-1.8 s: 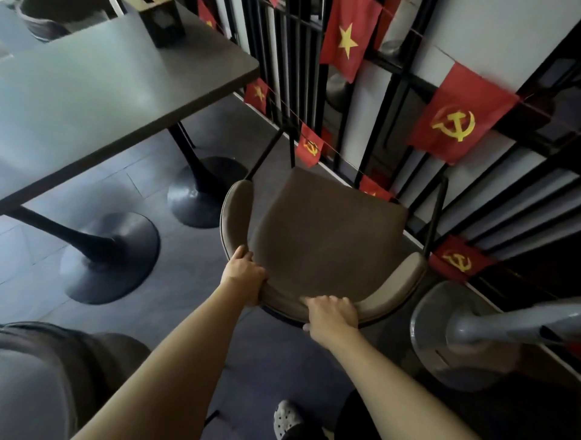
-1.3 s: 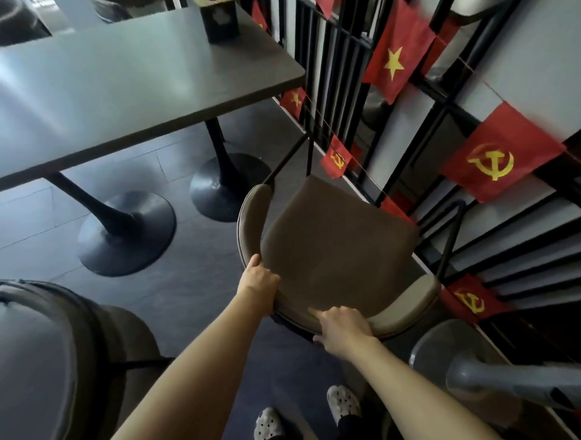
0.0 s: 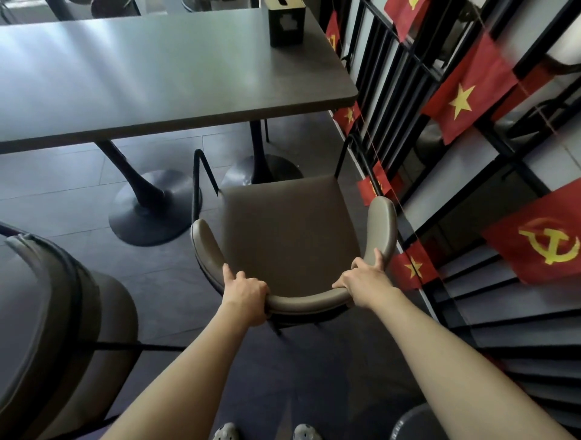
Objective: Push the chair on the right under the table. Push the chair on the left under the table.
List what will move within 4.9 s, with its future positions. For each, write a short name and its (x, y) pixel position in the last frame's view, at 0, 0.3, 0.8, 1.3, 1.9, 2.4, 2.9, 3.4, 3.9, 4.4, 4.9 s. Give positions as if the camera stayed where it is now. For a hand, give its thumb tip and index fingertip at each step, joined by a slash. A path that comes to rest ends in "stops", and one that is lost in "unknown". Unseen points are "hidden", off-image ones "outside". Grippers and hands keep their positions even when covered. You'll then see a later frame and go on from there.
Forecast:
beige padded armchair with black frame: (290, 245) (292, 238) (289, 233) (295, 234) (313, 233) stops
beige padded armchair with black frame: (54, 336) (54, 336) (54, 336) (54, 336) (54, 336) outside outside outside outside (11, 309) (8, 305)
left hand: (265, 306)/(266, 295) (276, 300)/(275, 286) (274, 289)/(273, 280) (276, 293)/(278, 271) (97, 325)/(75, 298) outside outside outside outside outside outside
right hand: (362, 287)/(331, 282) (366, 279)/(337, 278) (354, 274)/(330, 268) (356, 281)/(327, 264) (158, 311)/(146, 272) (26, 393)/outside (34, 359)/(42, 354) (29, 378)/(42, 369) outside/(5, 397) outside outside

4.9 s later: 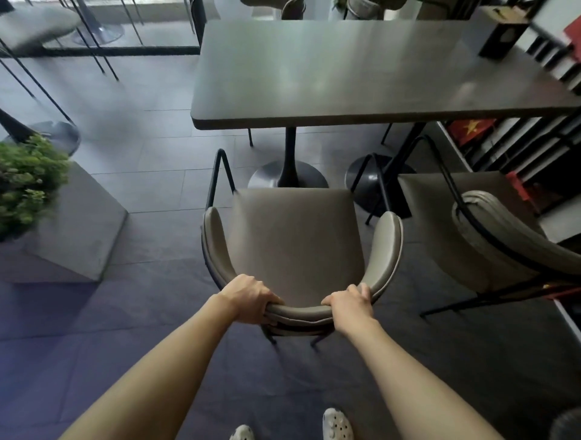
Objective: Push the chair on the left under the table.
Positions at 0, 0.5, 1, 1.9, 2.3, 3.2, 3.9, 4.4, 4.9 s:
beige padded armchair with black frame: (298, 254) (301, 249) (302, 247) (306, 244) stops
left hand: (273, 315)/(284, 304) (285, 308)/(287, 300) (289, 308)/(288, 298) (137, 191)/(143, 183) (62, 48)/(67, 41) outside outside outside outside
right hand: (341, 311)/(322, 305) (355, 301)/(328, 296) (358, 303)/(330, 296) (170, 168)/(182, 155) (113, 53)/(125, 57) outside outside outside outside

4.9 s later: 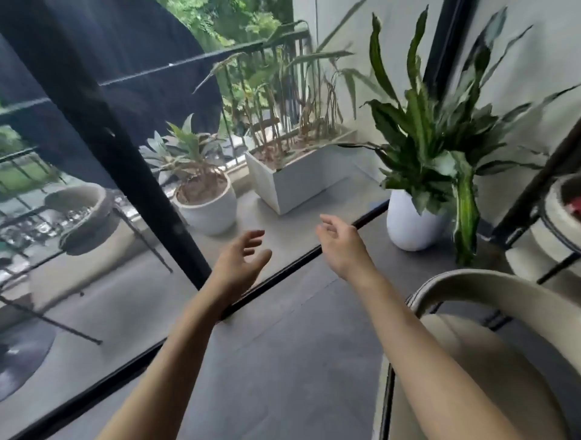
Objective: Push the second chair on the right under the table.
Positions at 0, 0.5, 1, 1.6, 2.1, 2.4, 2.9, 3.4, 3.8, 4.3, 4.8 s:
beige padded armchair with black frame: (486, 372) (486, 372) (486, 372) (486, 372) (476, 371) (475, 376) (507, 374) (530, 388) (527, 394) (542, 425) (538, 434)
left hand: (270, 250)/(264, 232) (359, 167)/(363, 159) (503, 184)/(520, 180) (545, 264)/(571, 282) (492, 282)/(504, 302) (490, 285)/(504, 303) (486, 282)/(503, 287) (501, 284)/(521, 299) (491, 293)/(507, 299) (490, 316)/(503, 318) (490, 320)/(504, 325)
right hand: (319, 225)/(320, 214) (394, 173)/(403, 171) (532, 197)/(551, 203) (542, 269)/(556, 292) (460, 278)/(470, 293) (465, 276)/(470, 287) (466, 283)/(478, 293) (471, 303)/(478, 312) (464, 318)/(480, 325) (474, 367)/(484, 376) (480, 375)/(489, 378)

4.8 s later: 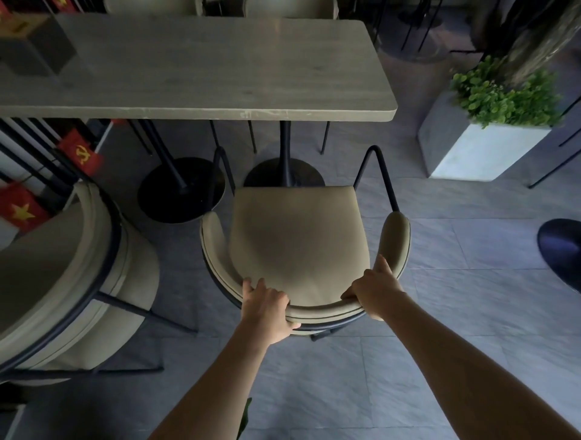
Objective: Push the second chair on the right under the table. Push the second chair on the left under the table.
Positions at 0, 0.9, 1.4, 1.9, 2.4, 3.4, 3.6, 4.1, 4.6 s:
beige padded armchair with black frame: (64, 286) (64, 286) (64, 286) (44, 291) (41, 284) (28, 262) (19, 263) outside (5, 260)
left hand: (298, 320)/(280, 308) (263, 300)/(254, 263) (31, 334)/(6, 292) outside outside outside outside outside outside
right hand: (365, 294)/(347, 289) (304, 319)/(280, 288) (78, 299)/(40, 264) (75, 285)/(76, 278) (49, 319)/(58, 299) outside/(3, 319) outside/(5, 322) outside/(0, 265) (58, 279)/(102, 249)

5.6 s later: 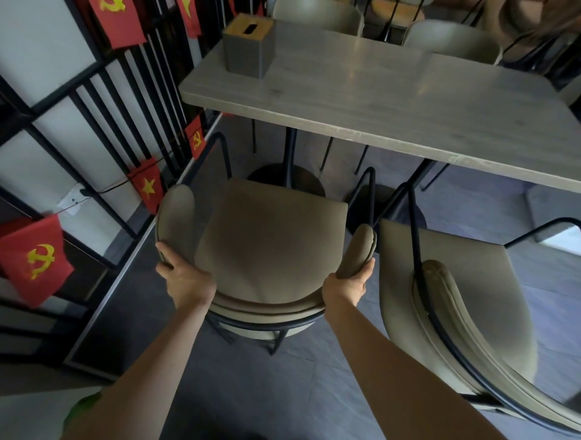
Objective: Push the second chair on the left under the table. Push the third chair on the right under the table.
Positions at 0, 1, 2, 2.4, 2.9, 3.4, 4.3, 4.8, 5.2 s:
beige padded armchair with black frame: (463, 308) (498, 322) (495, 319) (482, 308) (476, 305) (474, 305) (523, 207) stops
left hand: (203, 272)/(160, 240) (306, 284)/(276, 243) (483, 335)/(453, 295) (460, 322)/(432, 280) (447, 321)/(420, 277) (446, 318)/(417, 277) outside outside outside
right hand: (334, 279)/(375, 258) (439, 312)/(469, 287) outside outside outside outside outside outside outside

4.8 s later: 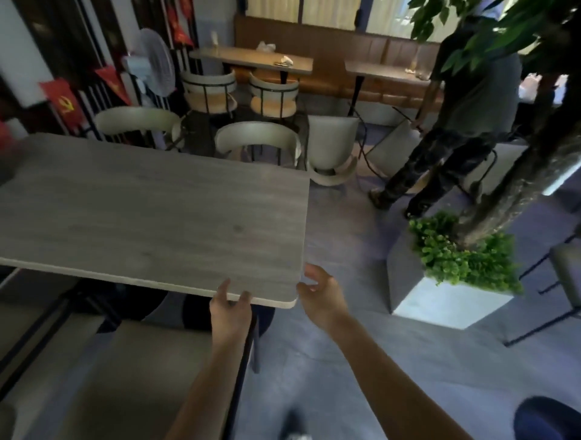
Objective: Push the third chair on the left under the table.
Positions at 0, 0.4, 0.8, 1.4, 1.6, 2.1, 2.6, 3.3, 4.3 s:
left hand: (244, 293)/(228, 280) (271, 199)/(252, 202) (281, 156)/(269, 160) (241, 136)/(231, 139) (228, 130)/(218, 134) (244, 126)/(237, 132) (273, 128)/(270, 135) (287, 136)/(300, 137) (275, 139)/(288, 139)
right hand: (300, 283)/(302, 264) (295, 181)/(294, 171) (299, 144)/(295, 138) (257, 112)/(248, 111) (237, 112)/(226, 111) (232, 118)/(221, 122) (244, 124)/(233, 128) (241, 128)/(225, 125) (224, 132)/(207, 126)

